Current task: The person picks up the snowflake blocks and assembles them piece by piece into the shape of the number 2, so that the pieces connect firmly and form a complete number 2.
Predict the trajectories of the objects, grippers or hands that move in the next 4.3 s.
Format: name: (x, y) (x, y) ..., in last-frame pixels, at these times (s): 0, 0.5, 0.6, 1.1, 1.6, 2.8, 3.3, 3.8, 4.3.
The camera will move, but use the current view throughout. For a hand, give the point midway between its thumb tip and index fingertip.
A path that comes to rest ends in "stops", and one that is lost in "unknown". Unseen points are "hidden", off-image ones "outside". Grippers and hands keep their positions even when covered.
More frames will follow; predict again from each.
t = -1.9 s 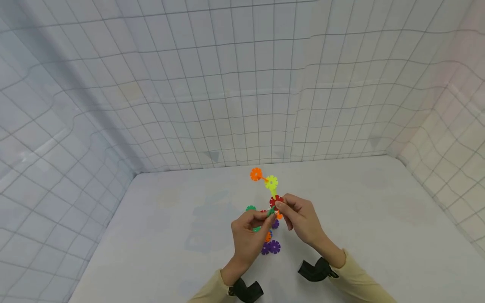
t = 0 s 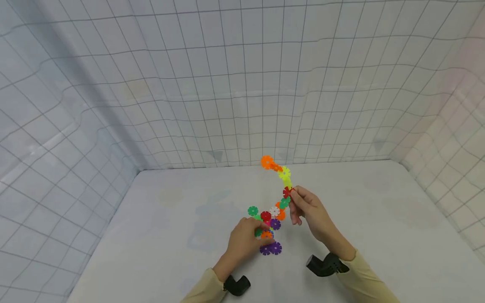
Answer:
green snowflake block: (285, 202) (287, 202) (287, 203) (289, 202) (296, 203) (289, 205) (283, 204) (282, 207) (281, 210)
orange snowflake block: (266, 236) (260, 237) (261, 237) (257, 238) (271, 227) (280, 220) (275, 214) (275, 216) (274, 218)
left hand: (264, 235) (258, 239) (257, 238) (250, 236) (263, 227) (269, 222) (266, 215) (264, 218) (263, 219)
right hand: (283, 199) (285, 198) (285, 199) (287, 197) (290, 195) (288, 199) (283, 201) (281, 206) (280, 209)

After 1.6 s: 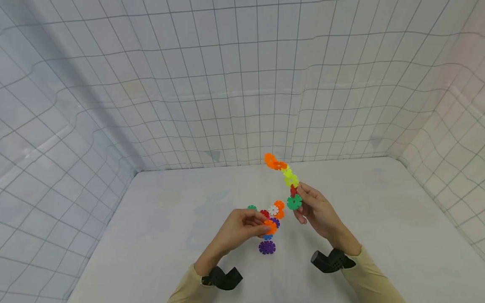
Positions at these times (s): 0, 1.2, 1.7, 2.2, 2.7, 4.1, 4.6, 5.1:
multicolored snowflake block chain: (287, 172) (284, 171) (285, 171) (287, 174) (284, 177) (269, 164) (272, 159) (274, 158)
green snowflake block: (294, 202) (287, 203) (281, 203) (280, 206) (278, 209) (279, 192) (287, 185) (288, 184)
orange snowflake block: (269, 226) (278, 219) (273, 213) (273, 215) (272, 217) (276, 202) (284, 194) (285, 194)
left hand: (261, 227) (267, 222) (264, 215) (262, 217) (261, 218) (258, 207) (246, 223) (245, 227)
right hand: (288, 194) (285, 198) (281, 200) (279, 205) (278, 208) (270, 205) (279, 196) (280, 195)

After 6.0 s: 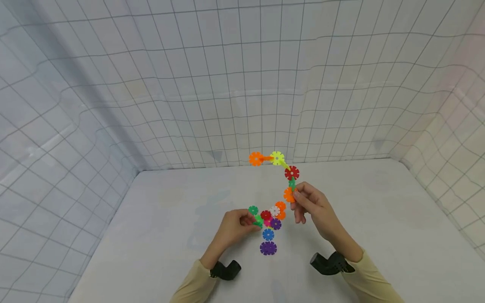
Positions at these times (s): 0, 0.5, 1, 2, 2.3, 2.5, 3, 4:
green snowflake block: (258, 224) (274, 218) (275, 211) stops
left hand: (250, 226) (264, 219) stops

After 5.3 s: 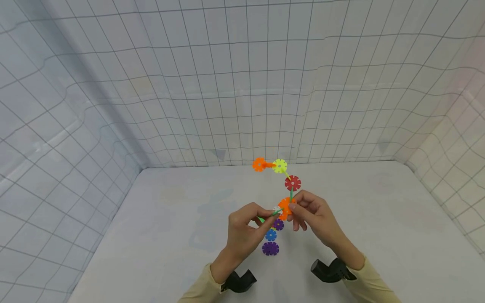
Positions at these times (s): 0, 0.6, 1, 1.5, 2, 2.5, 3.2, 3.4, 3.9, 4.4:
multicolored snowflake block chain: (280, 166) (281, 163) (285, 161) (290, 168) (289, 168) (282, 162) (278, 166) (273, 167) (271, 169) (268, 169)
green snowflake block: (292, 194) (294, 193) (295, 191) (303, 197) (304, 197) (294, 193) (290, 195) (290, 197) (288, 198) (286, 195)
orange snowflake block: (286, 206) (288, 205) (288, 203) (305, 212) (305, 211) (289, 205) (287, 207) stops
right hand: (283, 208) (286, 207) (286, 207) (293, 210) (296, 209) (287, 207) (285, 209) (285, 209) (283, 209) (279, 207)

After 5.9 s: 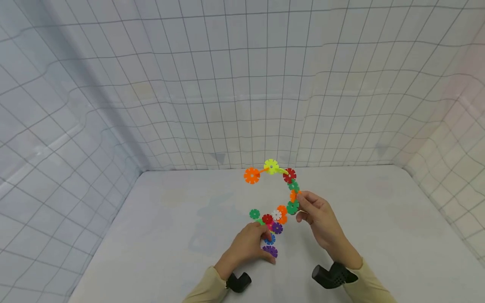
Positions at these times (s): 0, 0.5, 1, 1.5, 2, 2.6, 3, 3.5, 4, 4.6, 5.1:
multicolored snowflake block chain: (271, 166) (270, 167) (267, 170) (266, 169) (270, 170) (268, 173) (266, 174) (259, 168) (265, 166) (274, 160) (274, 160)
green snowflake block: (293, 186) (292, 187) (289, 189) (287, 190) (288, 194) (287, 198) (285, 198) (279, 191) (286, 189) (292, 181) (294, 180)
orange snowflake block: (294, 196) (293, 197) (290, 199) (287, 199) (287, 204) (286, 207) (285, 208) (281, 200) (287, 199) (294, 191) (295, 190)
green snowflake block: (293, 207) (291, 208) (289, 211) (285, 210) (283, 213) (281, 216) (279, 217) (275, 210) (282, 209) (288, 200) (289, 200)
purple snowflake block: (272, 252) (266, 245) (277, 229) (274, 223) (274, 224) (273, 226) (273, 226) (267, 220) (275, 218) (280, 207) (282, 207)
left hand: (266, 251) (258, 243) (267, 231) (266, 225) (266, 224) (265, 227) (265, 226) (261, 220) (264, 218) (263, 244) (259, 251)
right hand: (287, 199) (286, 200) (284, 201) (281, 202) (281, 208) (280, 211) (278, 211) (271, 221) (272, 220) (277, 213) (279, 211)

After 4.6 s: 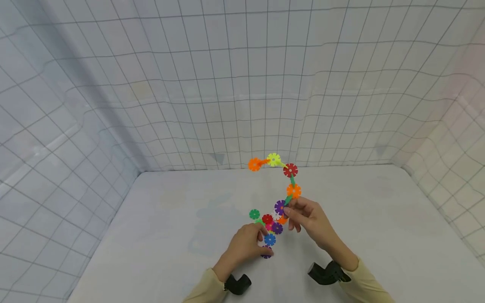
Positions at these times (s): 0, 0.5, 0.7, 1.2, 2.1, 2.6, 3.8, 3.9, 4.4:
purple snowflake block: (267, 252) (265, 251) (264, 251) (267, 237) (272, 216) (270, 217) (273, 218) (273, 217) (277, 209)
left hand: (263, 245) (259, 251) (258, 252) (260, 236) (261, 220) (263, 222) (265, 223) (265, 223) (265, 229)

